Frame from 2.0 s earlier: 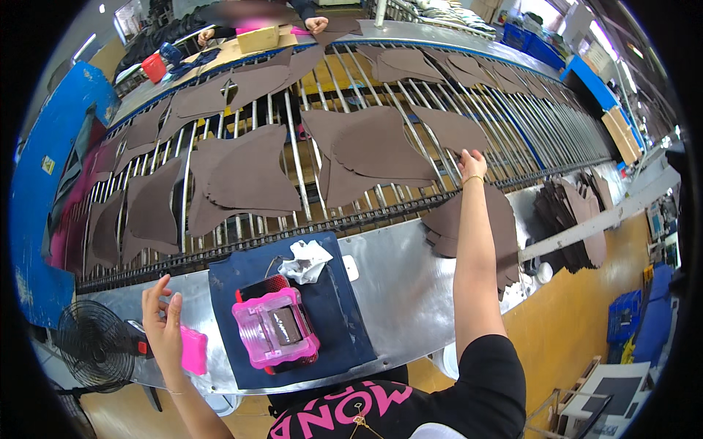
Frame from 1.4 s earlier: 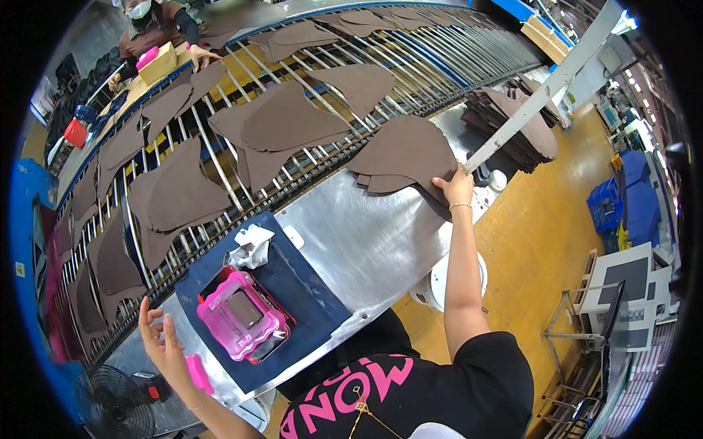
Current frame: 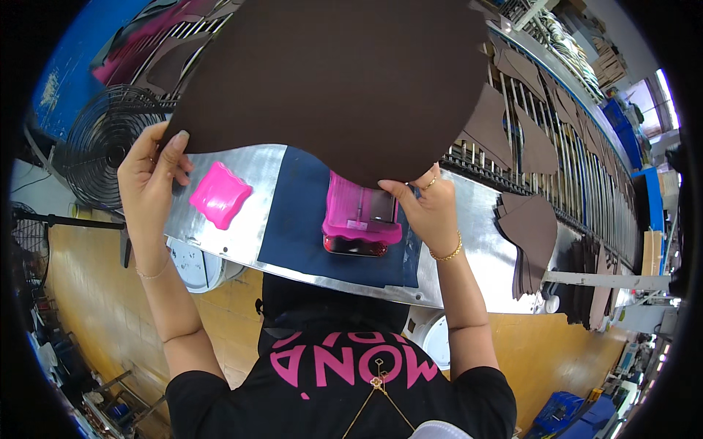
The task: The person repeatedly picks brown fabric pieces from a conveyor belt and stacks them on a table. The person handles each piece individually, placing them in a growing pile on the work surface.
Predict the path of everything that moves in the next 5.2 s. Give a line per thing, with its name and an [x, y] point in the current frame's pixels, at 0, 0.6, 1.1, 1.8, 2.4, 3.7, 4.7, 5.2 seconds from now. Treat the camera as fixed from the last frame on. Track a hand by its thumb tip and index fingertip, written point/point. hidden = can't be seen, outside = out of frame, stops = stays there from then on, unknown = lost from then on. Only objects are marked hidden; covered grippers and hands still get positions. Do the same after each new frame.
brown fabric piece: [335, 88] [471, 206] [603, 185] [561, 151] [536, 152] stops
brown fabric piece: [532, 225] [532, 225] [532, 225] [532, 225] [532, 225] [545, 139] [419, 162] [532, 228]
left hand: [183, 137]/[185, 128] [336, 176]/[336, 166] [454, 164]/[467, 140] [324, 118]/[324, 94] [304, 124]/[302, 98] [377, 140]/[375, 104] [289, 165]/[289, 163] [415, 204]/[415, 193]
right hand: [381, 187]/[389, 176] [462, 235]/[465, 229] [579, 219]/[577, 213] [572, 183]/[572, 179] [553, 186]/[562, 183] [567, 226]/[570, 207] [440, 217]/[444, 211] [525, 269]/[527, 269]

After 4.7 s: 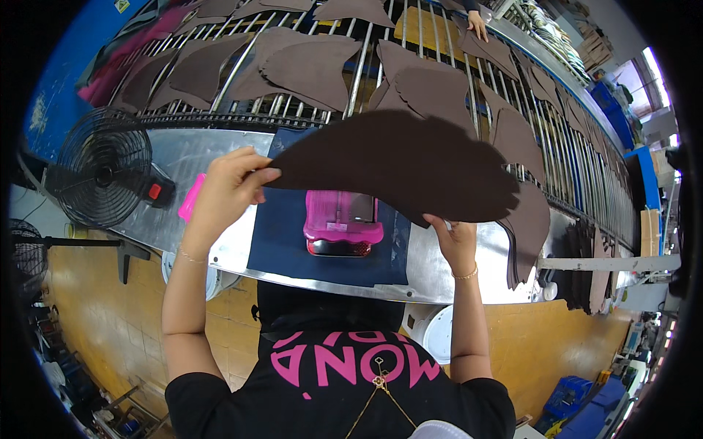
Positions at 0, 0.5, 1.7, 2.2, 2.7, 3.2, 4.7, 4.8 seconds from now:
brown fabric piece: [401, 162] [522, 220] [511, 111] [500, 114] stops
brown fabric piece: [531, 217] [531, 217] [531, 217] [531, 217] [526, 214] [526, 214] [326, 103] [353, 134]
left hand: [270, 174]/[270, 172] [397, 204]/[396, 194] [203, 99]/[187, 69] [222, 120]/[201, 86] [238, 139]/[217, 101] [236, 152]/[213, 114] [191, 173]/[187, 177] [219, 177]/[214, 180]
right hand: [427, 215]/[430, 209] [518, 263]/[521, 263] [504, 133]/[516, 143] [536, 183]/[534, 184] [521, 254]/[529, 262] [517, 251]/[532, 261] [383, 197]/[384, 189] [406, 205]/[404, 199]

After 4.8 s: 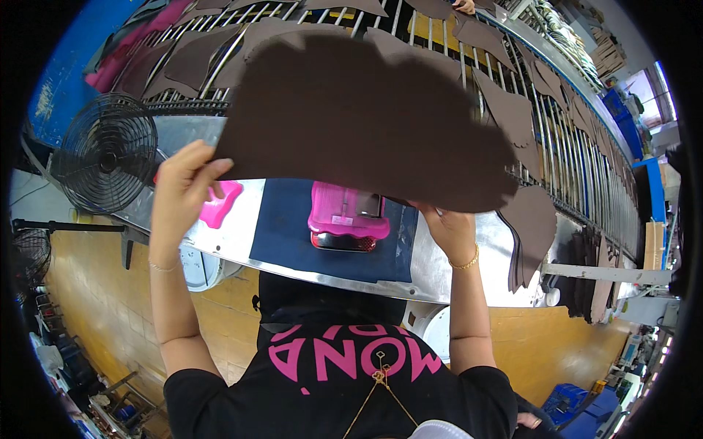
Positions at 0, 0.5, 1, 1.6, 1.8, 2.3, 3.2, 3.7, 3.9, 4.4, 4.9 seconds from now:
brown fabric piece: [362, 126] [486, 240] [555, 170] [505, 99] [516, 116] [507, 120] [488, 112] stops
bundle of brown fabric pieces: [596, 274] [596, 274] [596, 274] [596, 274] [596, 274] [596, 274] [596, 282] [600, 279] [602, 278] [604, 286] [596, 359]
left hand: [223, 165]/[219, 168] [377, 197]/[378, 190] [548, 96]/[547, 93] [522, 95]/[563, 74] [382, 53]/[402, 2] [233, 119]/[211, 89] [234, 108]/[236, 96] [240, 110]/[239, 101] [236, 109]/[238, 104] [196, 133]/[202, 124] [220, 116]/[230, 112]
right hand: [413, 202]/[412, 195] [510, 259]/[510, 253] [570, 236]/[585, 231] [499, 142]/[496, 140] [505, 141]/[506, 141] [513, 139]/[505, 139] [585, 318]/[574, 303] [596, 317]/[580, 305] [604, 305]/[585, 302] [599, 294]/[586, 298] [595, 384]/[596, 382]

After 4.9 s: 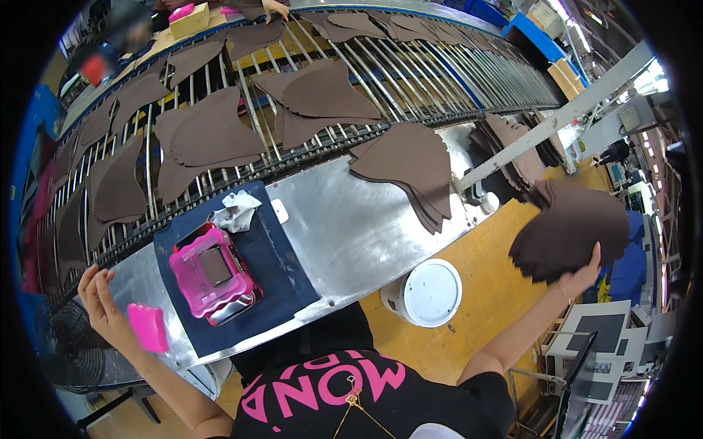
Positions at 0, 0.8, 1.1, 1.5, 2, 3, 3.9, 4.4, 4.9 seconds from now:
bundle of brown fabric pieces: [571, 228] [409, 142] [408, 164] stops
brown fabric piece: hidden [417, 129] [413, 142] [423, 143] [417, 146] [413, 148] [195, 130] [154, 200] [239, 211]
left hand: [99, 280]/[103, 271] [99, 322]/[105, 318] [105, 296]/[109, 291] [108, 323]/[111, 319] [118, 297]/[122, 295] [124, 298]/[124, 298] [126, 263]/[127, 245] [80, 319]/[81, 313] [145, 296]/[143, 295]
right hand: [592, 244]/[594, 239] [467, 134]/[469, 125] [434, 139]/[439, 123] [351, 140]/[360, 143] [442, 144]/[459, 135] [441, 171]/[461, 166] [267, 168]/[272, 145] [206, 251]/[200, 239] [286, 237]/[281, 231]

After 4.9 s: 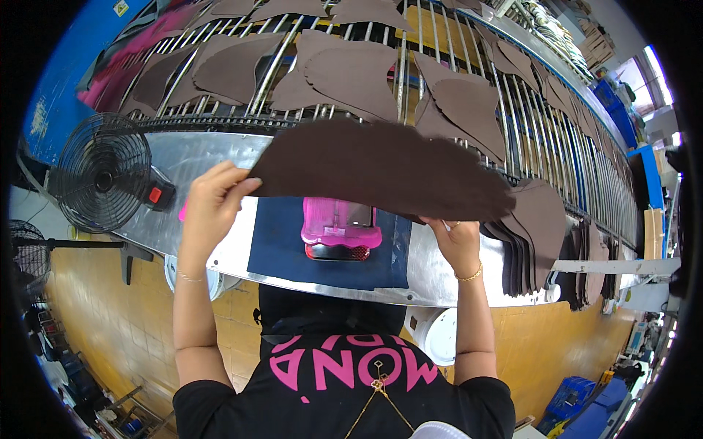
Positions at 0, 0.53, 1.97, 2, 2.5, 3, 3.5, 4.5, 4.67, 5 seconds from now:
brown fabric piece: [379, 167] [520, 223] [520, 119] stops
brown fabric piece: [540, 216] [540, 216] [540, 216] [543, 213] [543, 216] [540, 215] [574, 149] [348, 111] [371, 179] [464, 210]
left hand: [252, 184]/[250, 181] [396, 208]/[401, 198] [210, 173]/[195, 149] [214, 171]/[198, 147] [216, 178]/[200, 153] [224, 172]/[208, 145] [255, 159]/[245, 128] [207, 166]/[206, 165] [252, 179]/[250, 174] [326, 189]/[327, 182]
right hand: [423, 220]/[424, 212] [528, 269]/[530, 273] [550, 245]/[554, 251] [545, 252]/[550, 258] [537, 262]/[544, 274] [539, 264]/[546, 266] [585, 223]/[582, 217] [393, 205]/[396, 199] [419, 219]/[420, 214] [481, 241]/[483, 236]

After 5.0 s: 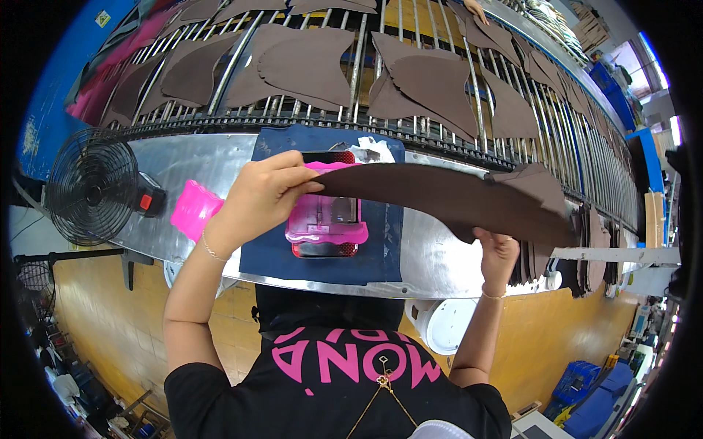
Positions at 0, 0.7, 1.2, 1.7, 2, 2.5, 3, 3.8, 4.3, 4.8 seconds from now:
brown fabric piece: [456, 200] [566, 106] [527, 118] [504, 119] stops
brown fabric piece: [536, 184] [536, 184] [536, 184] [536, 184] [536, 184] [542, 198] [567, 178] [286, 79] [363, 182] [513, 222]
left hand: [308, 185]/[308, 178] [311, 133]/[317, 121] [252, 130]/[253, 126] [239, 136]/[239, 129] [239, 145]/[240, 137] [201, 176]/[202, 164] [254, 168]/[254, 148] [144, 185]/[148, 187] [245, 190]/[246, 188] [380, 207]/[377, 198]
right hand: [476, 230]/[477, 225] [600, 169]/[601, 162] [560, 148]/[562, 145] [553, 149]/[557, 144] [556, 212]/[561, 219] [559, 214]/[580, 211] [570, 237]/[574, 229] [339, 186]/[346, 173] [416, 212]/[409, 204] [523, 256]/[523, 256]

